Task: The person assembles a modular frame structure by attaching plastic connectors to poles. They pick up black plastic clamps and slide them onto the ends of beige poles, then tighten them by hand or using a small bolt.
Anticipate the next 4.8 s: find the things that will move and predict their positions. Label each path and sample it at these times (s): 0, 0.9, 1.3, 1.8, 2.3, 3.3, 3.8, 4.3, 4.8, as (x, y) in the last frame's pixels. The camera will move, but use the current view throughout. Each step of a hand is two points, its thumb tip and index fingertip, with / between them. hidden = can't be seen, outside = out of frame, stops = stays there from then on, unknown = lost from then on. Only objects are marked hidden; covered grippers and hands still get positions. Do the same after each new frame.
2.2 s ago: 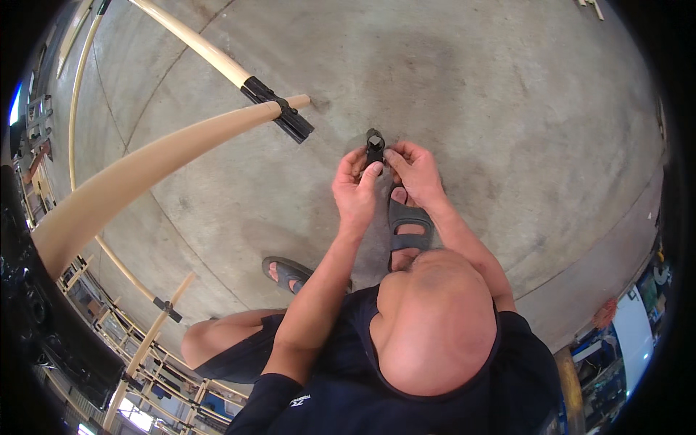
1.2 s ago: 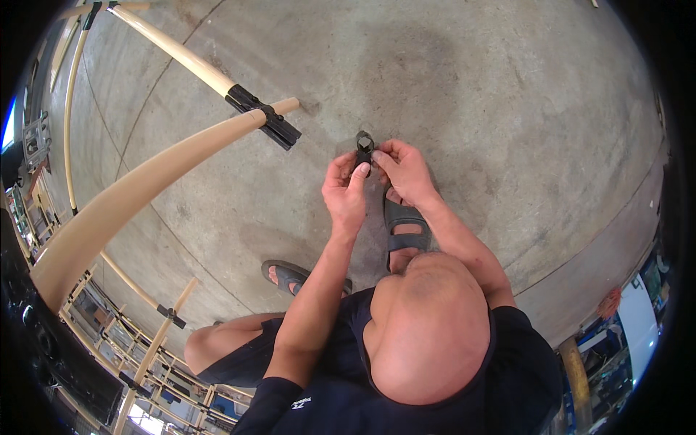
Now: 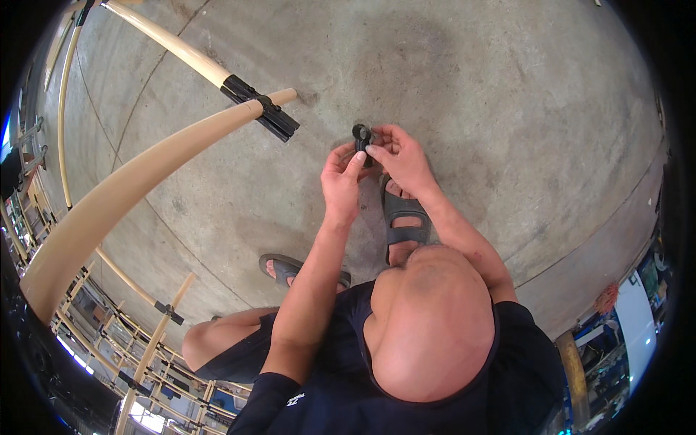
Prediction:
black two-piece pipe clamp: (362, 141) (322, 157) (247, 173) (250, 151) (237, 144) (233, 130) (231, 140) (233, 139) (233, 134)
left hand: (359, 153)/(357, 144) (327, 179)/(312, 155) (250, 209)/(227, 181) (196, 186)/(195, 161) (187, 164)/(191, 135) (207, 146)/(218, 119) (208, 157)/(210, 130) (201, 147)/(210, 125) (203, 138)/(214, 121)
right hand: (374, 147)/(374, 142) (329, 163)/(327, 144) (261, 189)/(255, 155) (260, 157)/(261, 125) (247, 152)/(251, 120) (245, 151)/(252, 122) (230, 177)/(240, 128) (241, 178)/(249, 123) (239, 174)/(250, 124)

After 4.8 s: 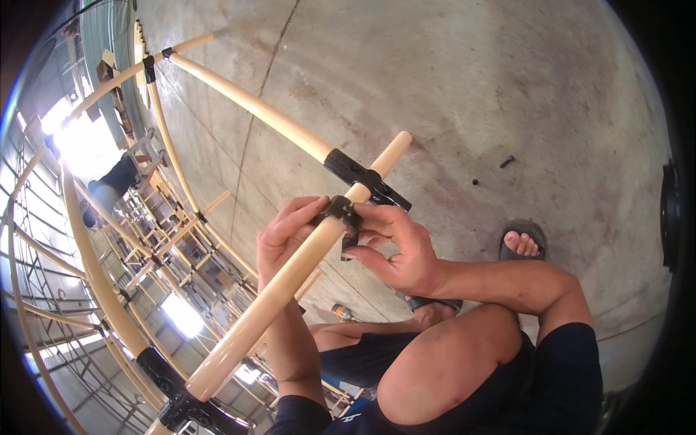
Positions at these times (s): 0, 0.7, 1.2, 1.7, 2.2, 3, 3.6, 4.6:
black two-piece pipe clamp: (344, 216) (342, 218) (343, 219) (340, 217) (337, 218) (342, 214) (347, 198) (344, 205)
left hand: (315, 226)/(323, 200) (326, 234)/(327, 202) (322, 235)/(322, 204) (320, 237)/(324, 205) (330, 244)/(321, 214) (344, 234)/(327, 206) (349, 218)/(334, 205) (358, 210)/(329, 194)
right hand: (352, 254)/(359, 207) (350, 247)/(361, 210) (346, 259)/(342, 234) (342, 254)/(342, 236) (340, 253)/(340, 235) (340, 252)/(333, 233) (499, 164)/(501, 157) (332, 146)/(330, 142)

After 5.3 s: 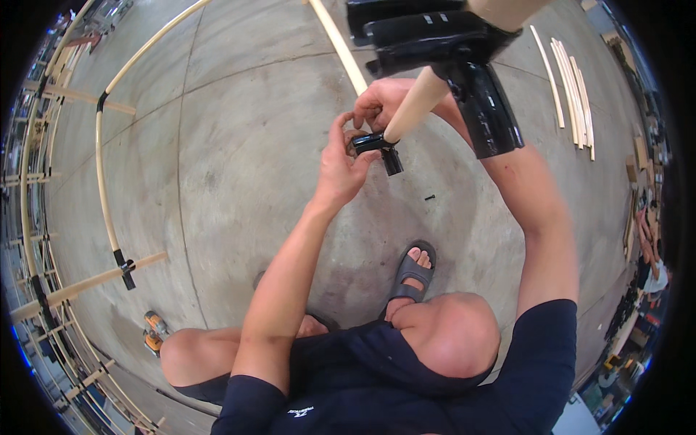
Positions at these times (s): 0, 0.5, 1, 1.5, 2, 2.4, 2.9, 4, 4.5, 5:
black two-piece pipe clamp: (370, 142) (363, 142) (360, 150) (356, 142) (365, 144) (364, 139) (367, 139) (359, 143) stops
small black bolt: (430, 197) (430, 197) (427, 195) (391, 164) (377, 155) (377, 149) (379, 150) hidden hidden hidden
left hand: (376, 153)/(355, 117) (368, 153)/(365, 133) (361, 162)/(361, 136) (358, 151)/(365, 125) (361, 158)/(369, 134) (361, 152)/(368, 130) (361, 152)/(370, 130) (356, 154)/(363, 133) (363, 155)/(372, 132) (355, 155)/(363, 133)
right hand: (378, 129)/(360, 126) (386, 92)/(384, 105) (434, 198)/(431, 193) (385, 164)/(386, 161) (378, 153)/(379, 156) (374, 149)/(375, 147) (378, 149)/(379, 149) (380, 153)/(368, 160) (386, 148)/(376, 155) (381, 152)/(365, 153)

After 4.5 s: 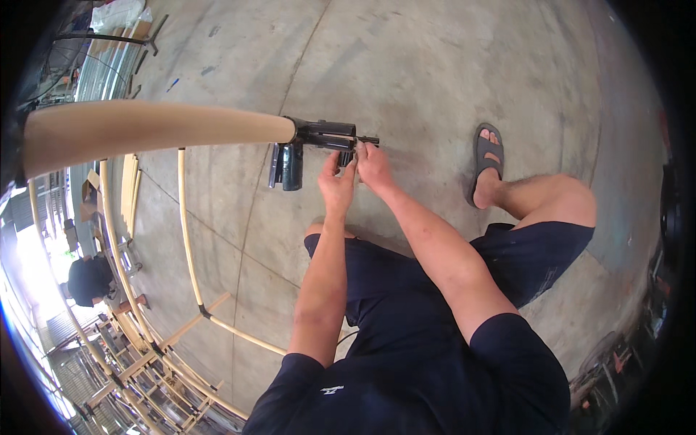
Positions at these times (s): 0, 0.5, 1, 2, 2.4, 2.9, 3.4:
black two-piece pipe clamp: (345, 158) (344, 160) (351, 139) (353, 145) (350, 147) hidden hidden
left hand: (353, 163)/(341, 148) (351, 167)/(339, 153) (352, 150)/(341, 138) (361, 156)/(349, 142) (354, 157)/(342, 144) (355, 186)/(341, 189) (598, 166)/(583, 174)
right hand: (356, 145)/(359, 152) (357, 149)/(354, 158) (356, 136)/(353, 140) (362, 133)/(356, 137) (360, 133)/(353, 138) (383, 155)/(384, 170) (583, 76)/(583, 87)

